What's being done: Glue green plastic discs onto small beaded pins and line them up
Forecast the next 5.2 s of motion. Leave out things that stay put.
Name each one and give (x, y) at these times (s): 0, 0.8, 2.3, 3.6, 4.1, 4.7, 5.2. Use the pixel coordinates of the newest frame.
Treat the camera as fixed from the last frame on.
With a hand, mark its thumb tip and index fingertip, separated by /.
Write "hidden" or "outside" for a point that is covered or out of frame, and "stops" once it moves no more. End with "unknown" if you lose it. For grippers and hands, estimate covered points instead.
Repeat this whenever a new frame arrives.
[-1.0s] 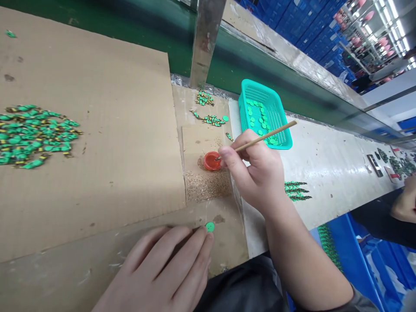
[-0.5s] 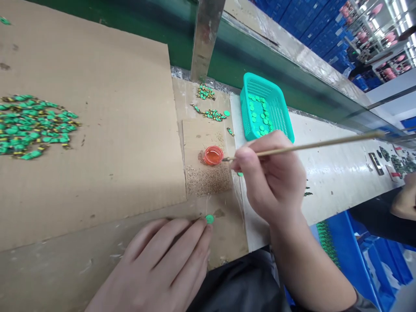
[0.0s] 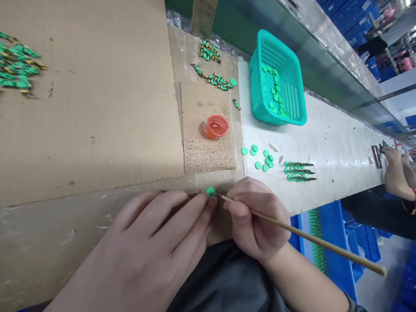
wooden glue applicator stick: (296, 231) (291, 221) (281, 92) (292, 212) (289, 212) (274, 232) (265, 256)
green plastic disc: (211, 191) (211, 190) (208, 193) (210, 190) (210, 190) (214, 197) (209, 201)
left hand: (195, 241)/(209, 215) (195, 241)/(212, 210) (194, 237)/(210, 212) (195, 237)/(214, 210) (193, 236)/(213, 209) (203, 227)/(216, 211) (189, 226)/(195, 213)
right hand: (231, 209)/(229, 222) (228, 204)/(225, 212) (222, 103)/(231, 126) (219, 198)/(227, 216) (220, 200)/(226, 216) (237, 206)/(226, 210) (238, 224)/(224, 227)

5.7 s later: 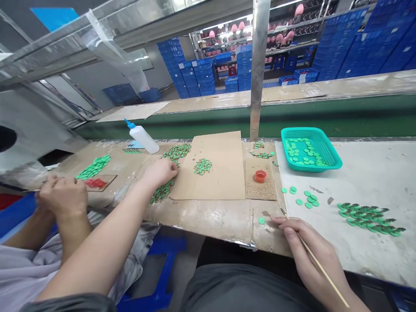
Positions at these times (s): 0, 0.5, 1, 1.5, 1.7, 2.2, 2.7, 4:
wooden glue applicator stick: (313, 257) (317, 247) (315, 239) (298, 214) (299, 204) (298, 204) (299, 204) (295, 200)
green and gold beaded pin: hidden (241, 211) (270, 237) (262, 208) (265, 210) (268, 212) stops
left hand: (182, 168)/(178, 163) (236, 211)/(233, 203) (264, 234)/(270, 241) (258, 207)/(259, 211) (259, 209)/(262, 213) (262, 212)/(267, 215) (264, 215)/(267, 216) (264, 212)/(264, 213)
right hand: (283, 228)/(274, 229) (271, 223)/(272, 225) (265, 245)/(281, 238) (295, 210)/(292, 203) (291, 206)/(298, 202) (283, 209)/(283, 220) (273, 211)/(272, 222) (273, 209)/(277, 221)

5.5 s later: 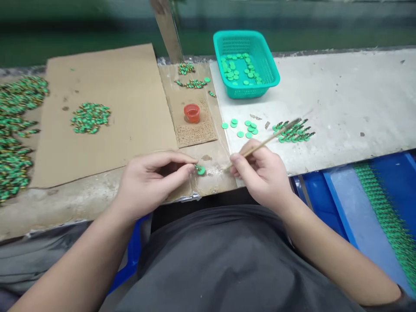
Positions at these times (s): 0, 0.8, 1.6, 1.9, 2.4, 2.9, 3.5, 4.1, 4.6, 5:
wooden glue applicator stick: (265, 142) (254, 176) (360, 170) (369, 151) (357, 125) (350, 129) (359, 137) (385, 142) (385, 183) (291, 127)
green plastic disc: (202, 171) (218, 166) (302, 143) (305, 143) stops
green and gold beaded pin: (198, 166) (213, 159) (305, 139) (311, 140) stops
green plastic disc: (251, 129) (251, 129) (251, 129) (251, 129) (251, 129) (251, 129) (251, 129) (230, 141) (212, 152) (195, 162)
left hand: (196, 165)/(195, 166) (222, 151)/(207, 159) (301, 138)/(296, 141) (307, 130)/(295, 132) (261, 152)/(267, 146) (271, 155)/(280, 144) (269, 157)/(278, 143) (239, 127)/(238, 130) (220, 151)/(210, 162) (188, 164)/(183, 165)
right hand: (224, 155)/(235, 168) (232, 184)/(237, 197) (334, 163)/(324, 175) (348, 140)/(333, 150) (335, 123)/(326, 134) (330, 126)/(323, 136) (341, 131)/(318, 145) (354, 139)/(324, 150) (400, 187)/(329, 165) (273, 189)/(264, 159)

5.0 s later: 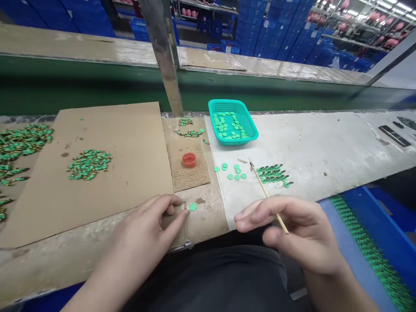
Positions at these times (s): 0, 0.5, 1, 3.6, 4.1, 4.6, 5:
wooden glue applicator stick: (268, 198) (239, 195) (238, 151) (212, 199) (208, 193) (198, 130) (196, 132)
green plastic disc: (193, 206) (185, 207) (183, 202) (195, 202) stops
left hand: (187, 210)/(180, 209) (185, 212)/(192, 207) (178, 210)/(182, 206) (179, 243)/(194, 218) unknown
right hand: (262, 248)/(253, 223) (220, 195)/(220, 206) (216, 159)/(220, 165) (187, 200)/(189, 210) (190, 196)/(190, 203) (177, 141)/(189, 154) (176, 144)/(191, 156)

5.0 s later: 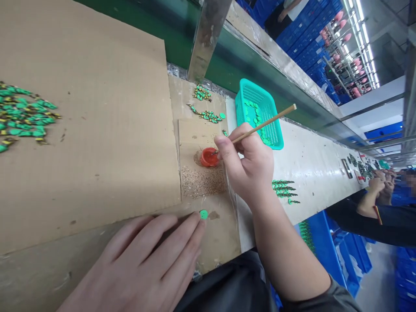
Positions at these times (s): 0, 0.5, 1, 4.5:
wooden glue applicator stick: (255, 130) (301, 187) (259, 134) (266, 239)
left hand: (184, 267)/(203, 241) (185, 262)/(205, 231) (181, 265)/(203, 237) (190, 249)/(209, 223)
right hand: (215, 135)/(228, 159) (242, 175)/(240, 185) (219, 139)/(227, 161) (243, 225)/(230, 225)

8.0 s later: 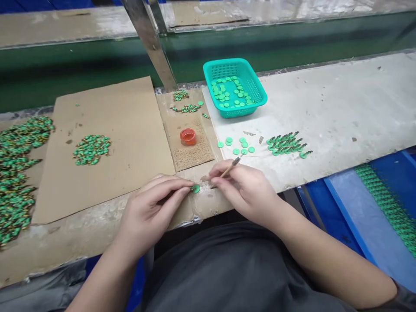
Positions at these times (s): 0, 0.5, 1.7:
wooden glue applicator stick: (228, 171) (225, 173) (209, 160)
right hand: (210, 179)/(210, 180) (207, 184)/(208, 192) (190, 185)/(191, 190)

